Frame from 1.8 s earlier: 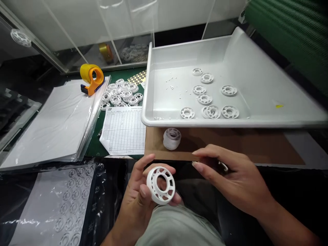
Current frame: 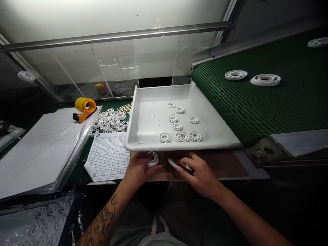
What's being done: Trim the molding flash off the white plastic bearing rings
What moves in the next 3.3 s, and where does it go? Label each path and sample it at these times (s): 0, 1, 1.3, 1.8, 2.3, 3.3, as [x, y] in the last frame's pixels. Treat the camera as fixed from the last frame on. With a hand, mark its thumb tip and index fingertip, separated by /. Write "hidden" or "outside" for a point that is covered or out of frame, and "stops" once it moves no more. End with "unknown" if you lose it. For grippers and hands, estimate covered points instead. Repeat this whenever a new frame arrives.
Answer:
stack of white plastic bearing rings: [152, 159] [145, 163] [133, 161] [136, 160] [133, 161] [107, 209]
slim metal trimming knife: [180, 166] [156, 200] [159, 202] [158, 202] [155, 203] [136, 225]
left hand: [158, 165]/[152, 163] [149, 169]/[145, 165] [137, 165]/[133, 164] [139, 167]/[135, 161] [138, 168]/[135, 163] [118, 229]/[120, 186]
right hand: [177, 165]/[175, 167] [148, 208]/[153, 216] [150, 205]/[155, 209] [152, 202]/[155, 199] [151, 201]/[155, 199] [122, 221]/[114, 208]

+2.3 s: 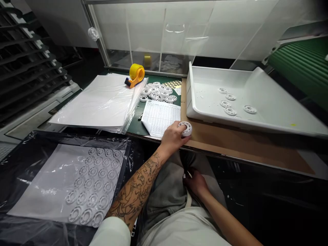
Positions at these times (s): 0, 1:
stack of white plastic bearing rings: [186, 129] [199, 145]
slim metal trimming knife: [186, 174] [239, 160]
left hand: [189, 135]/[187, 131] [222, 159]/[202, 136]
right hand: [183, 171]/[185, 171] [211, 159]/[216, 143]

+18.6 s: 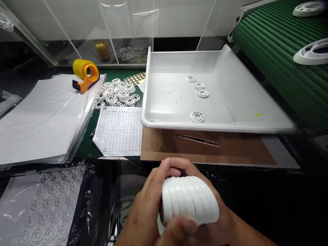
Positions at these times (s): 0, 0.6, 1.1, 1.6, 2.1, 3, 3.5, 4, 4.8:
stack of white plastic bearing rings: [189, 201] [188, 211] [191, 212] [192, 208] [183, 202] [183, 204] [181, 204] [176, 203] [167, 185]
right hand: [178, 236]/[167, 163] [165, 236]/[174, 168] [173, 241]/[174, 168] [178, 231]/[177, 170] [186, 240]/[172, 169] [181, 228]/[169, 171] [189, 244]/[168, 172] [171, 237]/[164, 171] [169, 191]/[161, 183]

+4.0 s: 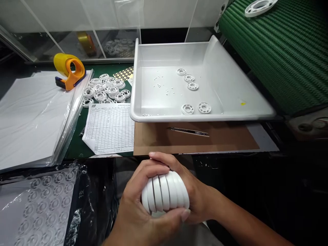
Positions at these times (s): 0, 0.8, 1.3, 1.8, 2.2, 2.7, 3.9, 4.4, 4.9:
stack of white plastic bearing rings: [166, 192] [158, 176] [152, 205] [145, 205] [149, 197] [146, 201] hidden [152, 214] [153, 213]
few white plastic bearing rings: hidden hidden hidden hidden hidden hidden [180, 185] [195, 164] [192, 189]
left hand: [185, 207]/[170, 174] [161, 186]/[162, 155] [173, 227]/[160, 178] outside/[152, 179] outside/[155, 173] outside/[159, 172] unknown
right hand: [162, 223]/[153, 163] [159, 181]/[153, 175] [161, 186]/[154, 201] [157, 190]/[144, 211] [161, 181]/[149, 210] [189, 171]/[186, 168] [184, 221]/[168, 199] [203, 178]/[185, 178] [173, 236]/[162, 210]

